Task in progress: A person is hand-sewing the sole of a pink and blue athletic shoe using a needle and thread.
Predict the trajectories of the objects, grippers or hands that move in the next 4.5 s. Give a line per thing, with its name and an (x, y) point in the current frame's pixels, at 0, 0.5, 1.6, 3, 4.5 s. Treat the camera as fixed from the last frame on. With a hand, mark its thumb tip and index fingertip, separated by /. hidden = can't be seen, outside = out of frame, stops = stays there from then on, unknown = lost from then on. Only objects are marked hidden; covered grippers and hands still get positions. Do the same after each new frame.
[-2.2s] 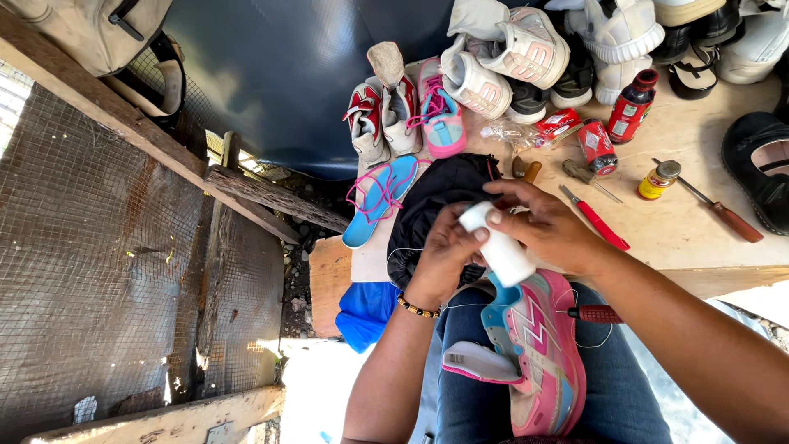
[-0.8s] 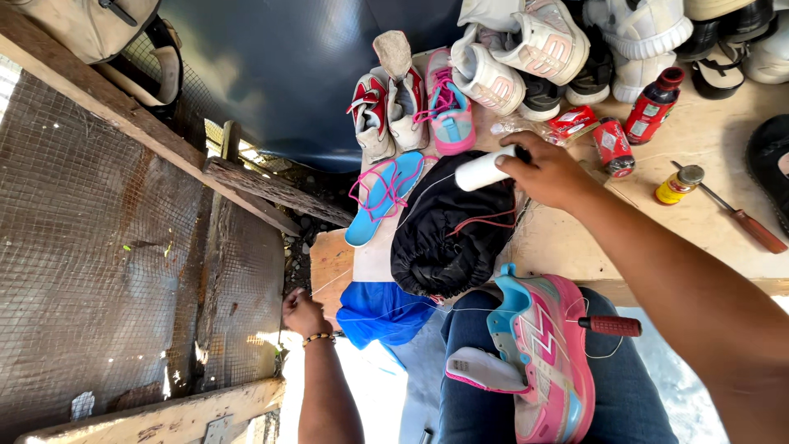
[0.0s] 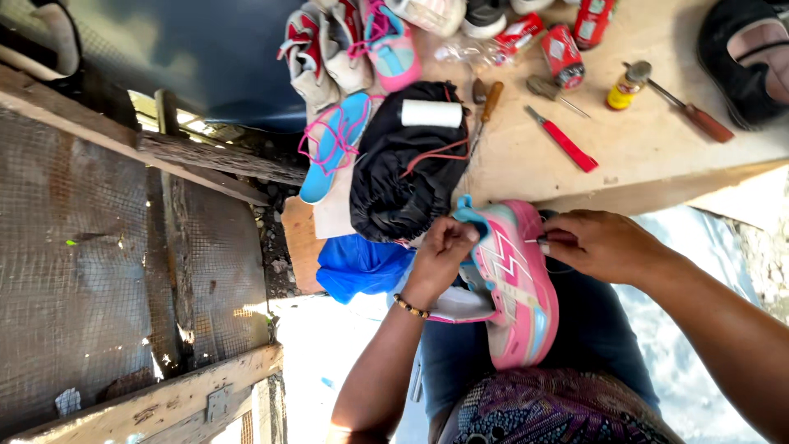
left hand: (472, 236)/(468, 235) (463, 255)/(473, 241) (504, 261)/(505, 245) (439, 231)/(437, 216) (455, 247)/(450, 260)

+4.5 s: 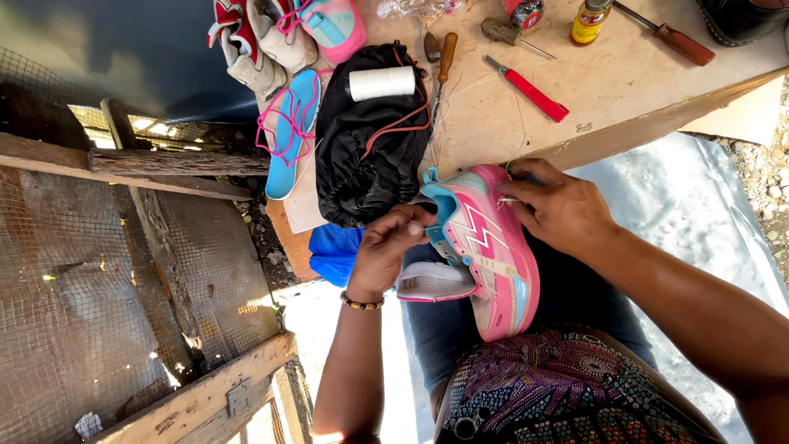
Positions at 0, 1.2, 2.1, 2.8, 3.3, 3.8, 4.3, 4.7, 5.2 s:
red-handled stitching awl: (528, 205) (520, 216) (536, 221) (536, 219) (529, 218) (522, 217) (515, 216) (522, 213) (531, 210)
left hand: (419, 227)/(417, 240) (424, 210)/(402, 224) (485, 246)/(481, 227) (483, 243)/(482, 220) (483, 254)/(483, 237) (482, 257)/(481, 237) (443, 219)/(454, 206) (402, 222)/(412, 218) (470, 231)/(476, 219)
right hand: (509, 202)/(499, 189) (488, 228)/(516, 217) (517, 224)/(500, 208) (518, 222)/(498, 208) (513, 221)/(519, 226) (502, 225)/(503, 220) (509, 223)/(507, 212) stops

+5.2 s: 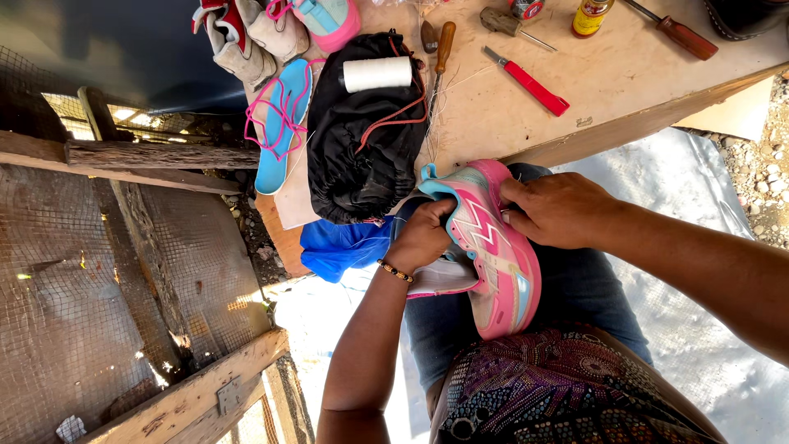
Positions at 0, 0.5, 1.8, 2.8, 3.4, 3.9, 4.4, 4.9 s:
red-handled stitching awl: (533, 203) (542, 200) (543, 210) (538, 218) (537, 219) (533, 227) (575, 198) (546, 224)
left hand: (470, 224)/(475, 211) (464, 217)/(466, 204) (433, 205)/(438, 198) (437, 225)/(441, 216) (442, 229)/(447, 222) (413, 192)/(391, 208) (451, 216)/(452, 203) (477, 239)/(478, 222)
right hand: (510, 217)/(510, 199) (513, 224)/(536, 193) (526, 210)/(519, 201) (527, 211)/(533, 225) (508, 233)/(534, 220) (501, 235)/(532, 232) (559, 201)/(544, 179) (527, 225)/(508, 208)

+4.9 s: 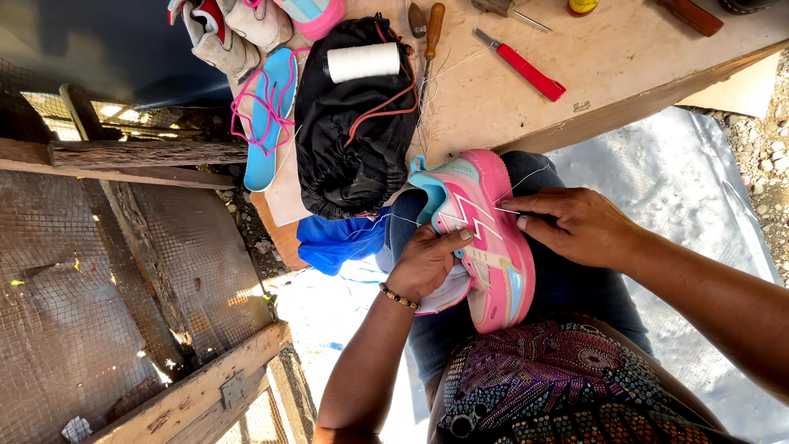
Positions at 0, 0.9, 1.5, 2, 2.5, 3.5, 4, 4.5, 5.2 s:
red-handled stitching awl: (539, 217) (524, 212) (515, 209) hidden hidden (529, 198) (547, 200) (527, 201) (526, 208)
left hand: (471, 232)/(471, 214) (476, 235)/(477, 217) (431, 216)/(423, 216) (393, 214)/(402, 206) (475, 230)/(474, 211) (376, 204)/(371, 220) (424, 196)/(435, 200) (426, 229)/(415, 240) (431, 234)/(432, 234)
right hand: (519, 219)/(500, 201) (503, 214)/(509, 216) (508, 218)/(506, 204) (504, 210)/(507, 199) (508, 211)/(506, 198) (512, 199)/(502, 186) (534, 211)/(523, 211) (511, 199)/(499, 185) (493, 226)/(522, 196)

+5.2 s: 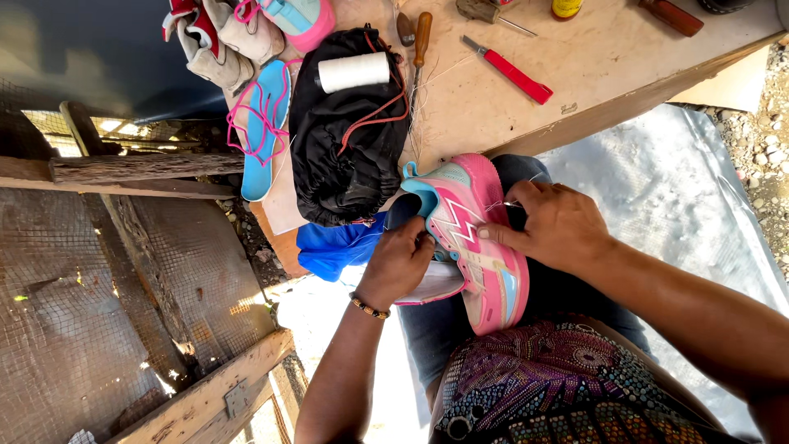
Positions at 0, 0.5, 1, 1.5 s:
red-handled stitching awl: (519, 210) (519, 211) (532, 225) (531, 224)
left hand: (427, 238)/(428, 238) (395, 219)/(384, 232) (467, 239)/(468, 222) (466, 240)/(467, 221)
right hand: (487, 229)/(514, 199) (492, 229)/(505, 209) (508, 233)/(494, 210) (512, 225)/(492, 212)

